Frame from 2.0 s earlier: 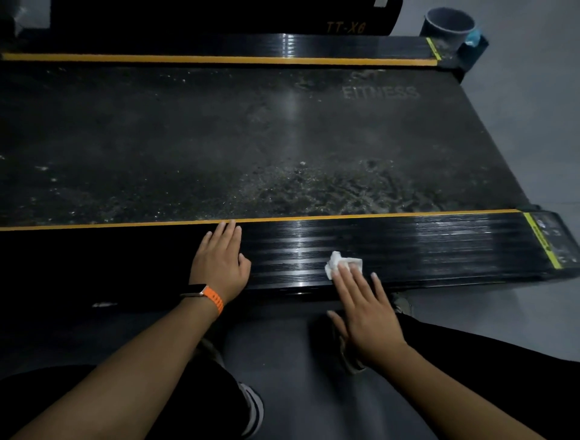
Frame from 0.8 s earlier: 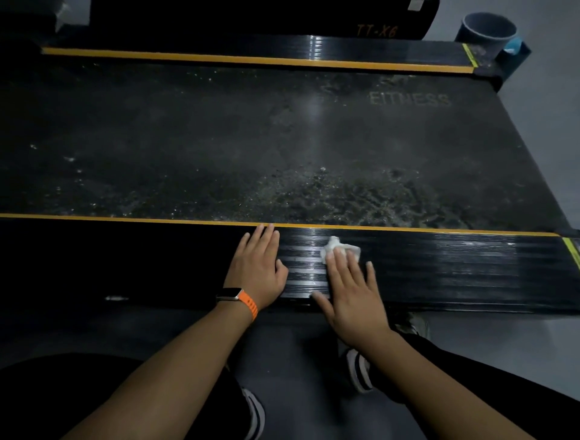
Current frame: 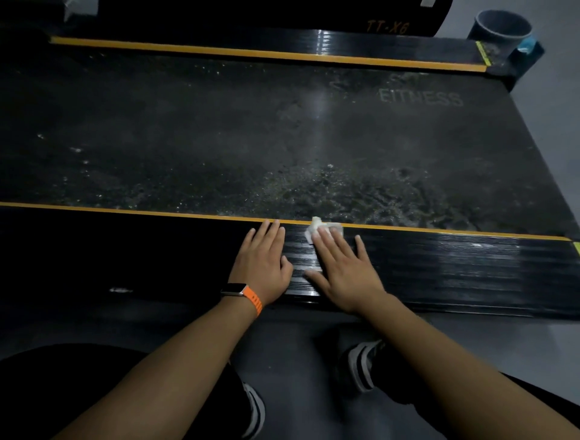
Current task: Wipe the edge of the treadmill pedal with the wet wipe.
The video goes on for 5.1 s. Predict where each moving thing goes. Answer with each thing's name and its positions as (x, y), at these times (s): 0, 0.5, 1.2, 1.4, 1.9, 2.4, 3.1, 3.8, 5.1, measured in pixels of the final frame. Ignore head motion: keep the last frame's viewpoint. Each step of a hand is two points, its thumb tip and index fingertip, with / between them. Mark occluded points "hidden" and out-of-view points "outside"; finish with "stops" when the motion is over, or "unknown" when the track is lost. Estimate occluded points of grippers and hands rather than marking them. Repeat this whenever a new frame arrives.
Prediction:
white wet wipe: (323, 230) (338, 235) (375, 254) (357, 258) (359, 269) (394, 279) (374, 262) (360, 248) (432, 232)
left hand: (284, 257)/(279, 230) (284, 256)/(278, 230) (285, 256)/(278, 230) (284, 257)/(278, 231) (284, 257)/(279, 230) (295, 257)/(289, 230) (307, 257)/(298, 230) (306, 257)/(300, 229) (331, 260)/(320, 232)
right hand: (308, 268)/(317, 231) (316, 274)/(328, 236) (355, 296)/(367, 260) (329, 299)/(347, 266) (335, 315)/(350, 276) (375, 323)/(389, 286) (349, 300)/(365, 268) (344, 287)/(354, 253) (415, 264)/(419, 231)

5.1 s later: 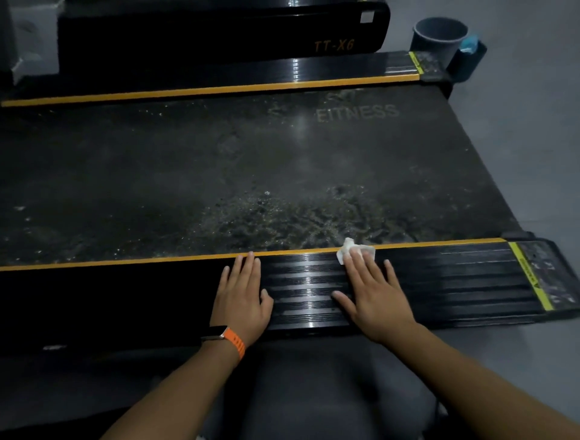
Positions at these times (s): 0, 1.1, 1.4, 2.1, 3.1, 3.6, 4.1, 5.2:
white wet wipe: (355, 252) (355, 278) (302, 287) (332, 298) (338, 298) (337, 286) (338, 273) (348, 255)
left hand: (261, 291)/(254, 262) (263, 290)/(255, 261) (262, 290)/(254, 263) (263, 290)/(254, 262) (279, 289)/(270, 260) stops
right hand: (336, 288)/(348, 251) (336, 322)/(350, 283) (286, 338)/(297, 295) (328, 351)/(329, 305) (322, 348)/(331, 304) (318, 331)/(332, 291) (314, 314)/(330, 273) (324, 289)/(341, 252)

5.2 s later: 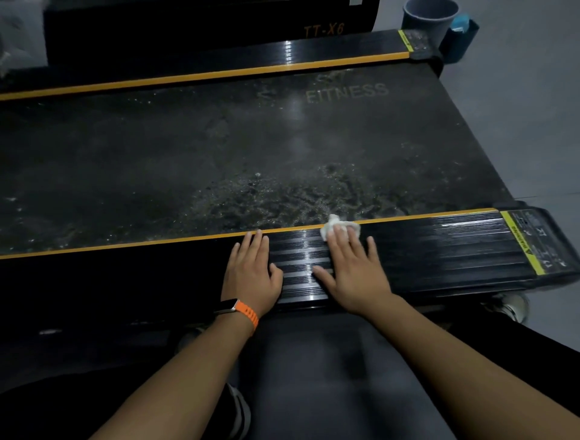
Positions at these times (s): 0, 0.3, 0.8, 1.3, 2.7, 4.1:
white wet wipe: (339, 229) (386, 223) (365, 237) (355, 246) (388, 271) (379, 249)
left hand: (272, 264)/(262, 238) (278, 264)/(269, 238) (288, 264)/(279, 237) (287, 264)/(278, 239) (288, 263)/(277, 240) (329, 259)/(317, 234)
right hand: (315, 263)/(333, 227) (362, 258)/(377, 222) (348, 276)/(357, 237) (339, 289)/(350, 252) (371, 320)/(381, 278) (364, 292)/(372, 255)

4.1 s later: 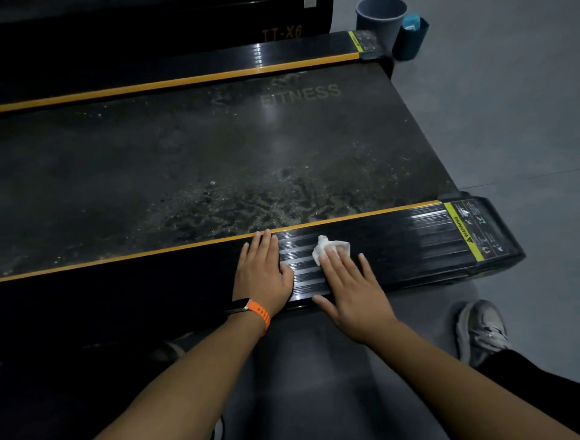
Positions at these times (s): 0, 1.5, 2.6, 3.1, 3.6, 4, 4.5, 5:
white wet wipe: (330, 249) (365, 220) (370, 243) (390, 248) (399, 258) (380, 263) (378, 254) (378, 245)
left hand: (282, 264)/(271, 239) (303, 259)/(288, 235) (304, 258)/(289, 234) (304, 259)/(289, 235) (303, 259)/(288, 235) (305, 259)/(291, 234) (321, 257)/(306, 232) (320, 256)/(306, 231)
right hand: (316, 294)/(325, 255) (350, 259)/(354, 222) (354, 289)/(360, 250) (373, 294)/(383, 254) (390, 306)/(396, 265) (382, 313)/(380, 269) (365, 302)/(372, 260) (362, 291)/(372, 251)

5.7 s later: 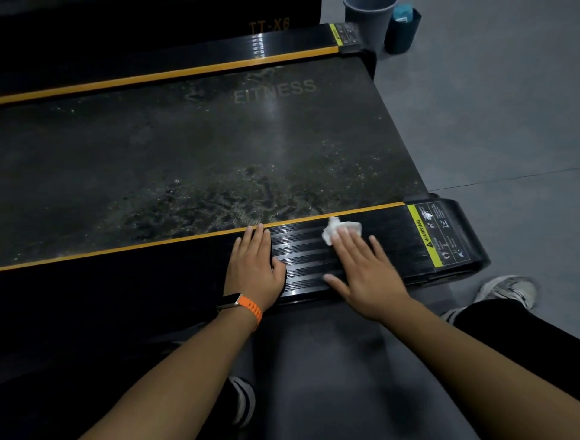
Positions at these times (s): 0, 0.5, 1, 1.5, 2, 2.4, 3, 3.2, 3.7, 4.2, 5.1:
white wet wipe: (341, 230) (357, 239) (334, 228) (358, 216) (394, 211) (415, 221) (399, 241) (393, 247) (405, 256) (345, 269) (338, 259)
right hand: (327, 271)/(337, 234) (361, 252)/(357, 252) (347, 240)/(337, 229) (326, 249)/(344, 219) (359, 239)/(383, 213) (383, 252)/(406, 222) (363, 277)/(389, 244) (367, 288)/(385, 248) (377, 301)/(396, 261) (319, 320)/(338, 272) (342, 268)/(342, 258)

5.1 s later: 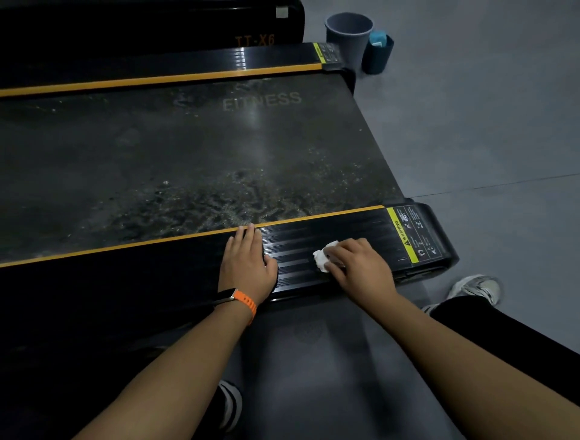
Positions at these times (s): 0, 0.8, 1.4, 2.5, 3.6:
white wet wipe: (325, 257) (363, 227) outside outside outside
left hand: (266, 256)/(254, 232) (311, 228)/(296, 201) (411, 22)/(377, 18) outside outside
right hand: (329, 265)/(329, 256) (366, 220)/(370, 229) outside outside outside

